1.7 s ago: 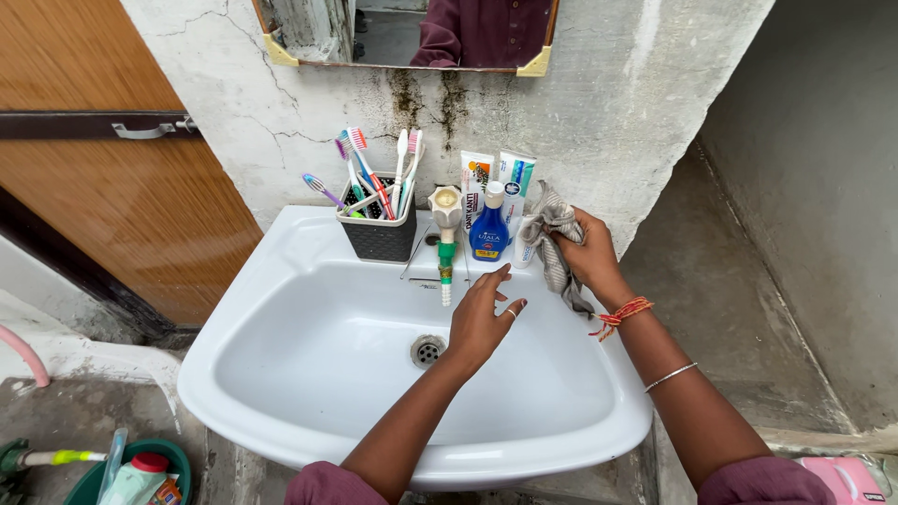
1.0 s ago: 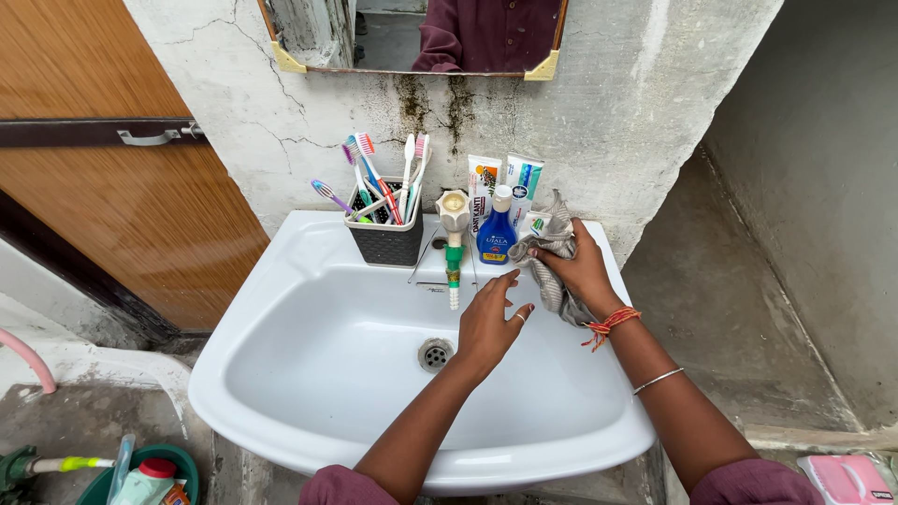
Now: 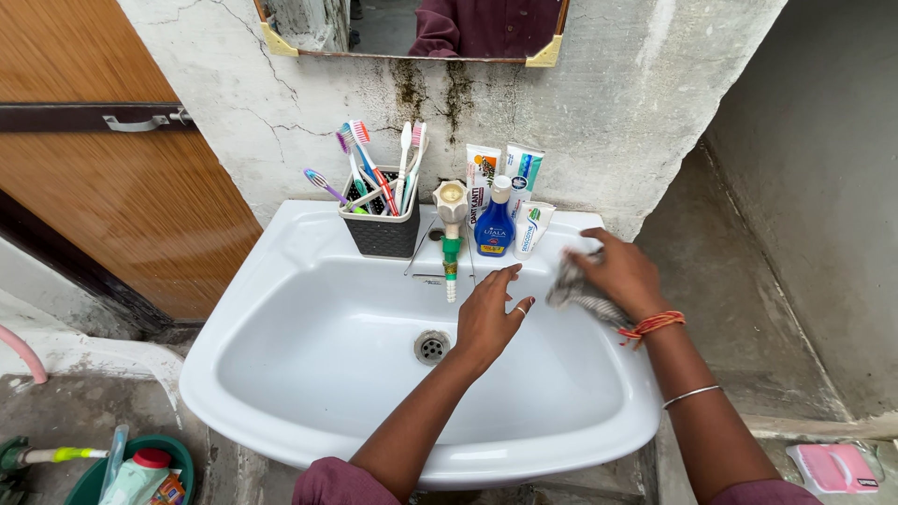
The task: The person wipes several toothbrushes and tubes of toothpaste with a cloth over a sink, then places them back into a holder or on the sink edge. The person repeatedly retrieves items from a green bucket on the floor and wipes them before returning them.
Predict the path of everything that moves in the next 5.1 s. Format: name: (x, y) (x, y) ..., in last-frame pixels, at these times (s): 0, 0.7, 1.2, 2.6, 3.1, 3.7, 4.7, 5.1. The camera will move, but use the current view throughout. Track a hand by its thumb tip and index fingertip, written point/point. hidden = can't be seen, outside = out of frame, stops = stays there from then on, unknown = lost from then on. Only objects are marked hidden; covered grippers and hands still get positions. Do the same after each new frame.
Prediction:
grey striped cloth: (582, 288) (552, 283) (553, 283) (59, 482) outside outside outside outside
left hand: (531, 303)/(518, 265) (529, 302)/(516, 269) (530, 304)/(518, 270) (55, 496)/(42, 478) outside outside outside outside
right hand: (572, 254)/(583, 238) (522, 262)/(538, 249) (521, 264)/(543, 240) (59, 503)/(34, 429) outside outside outside outside

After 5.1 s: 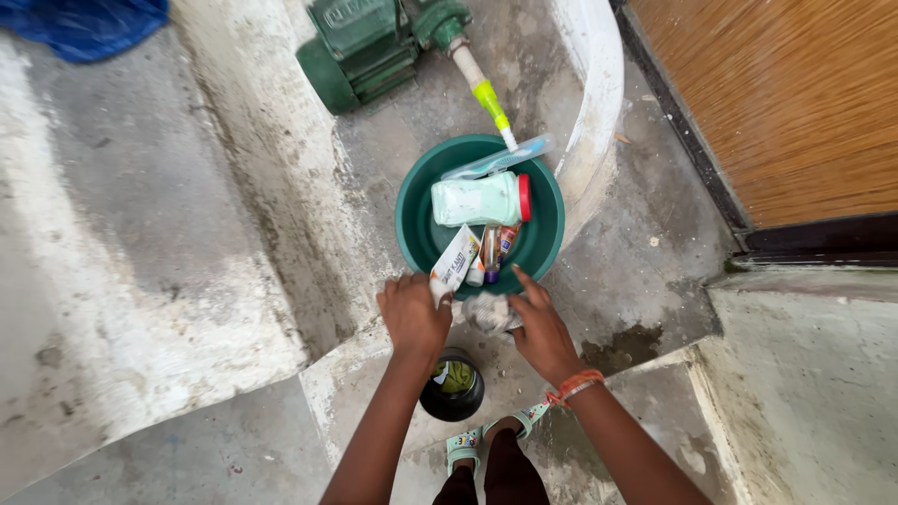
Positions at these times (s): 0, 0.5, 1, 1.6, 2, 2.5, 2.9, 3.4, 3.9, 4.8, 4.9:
grey striped cloth: (490, 313) (566, 441) outside hidden hidden hidden hidden hidden hidden hidden hidden
white and orange Dant Kanti toothpaste tube: (453, 264) (575, 368) outside hidden hidden hidden outside outside hidden hidden hidden
left hand: (448, 298)/(431, 284) (549, 470)/(506, 399) outside outside unknown
right hand: (521, 328)/(509, 303) (624, 412)/(566, 376) outside unknown

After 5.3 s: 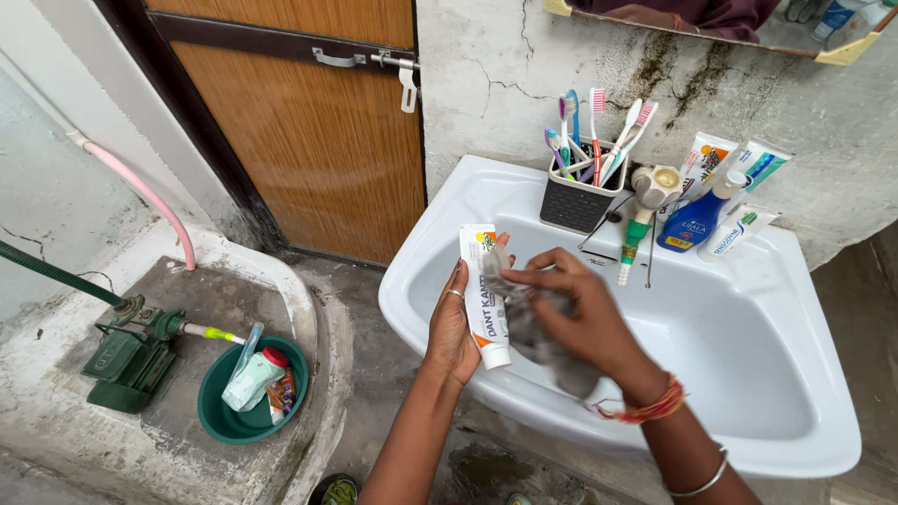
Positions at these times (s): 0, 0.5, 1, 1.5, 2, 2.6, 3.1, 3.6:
grey striped cloth: (544, 330) (509, 296) (505, 282) (485, 285) (509, 334) (504, 278) (525, 337) (508, 335)
white and orange Dant Kanti toothpaste tube: (484, 295) (490, 299) (483, 295) (470, 266) (468, 270) (481, 282) (465, 273) (469, 250)
left hand: (458, 259)/(484, 238) (469, 265)/(493, 248) (464, 265)/(487, 248) (447, 242)/(473, 218) (440, 237)/(466, 214) (450, 251)/(479, 233) (434, 238)/(463, 218) (459, 257)/(481, 235)
right hand: (538, 311)/(517, 305) (497, 259)/(485, 228) (485, 236)/(484, 220) (481, 281)/(472, 259) (475, 312)/(463, 299) (490, 260)/(489, 245) (512, 292)/(503, 290) (484, 298)/(488, 282)

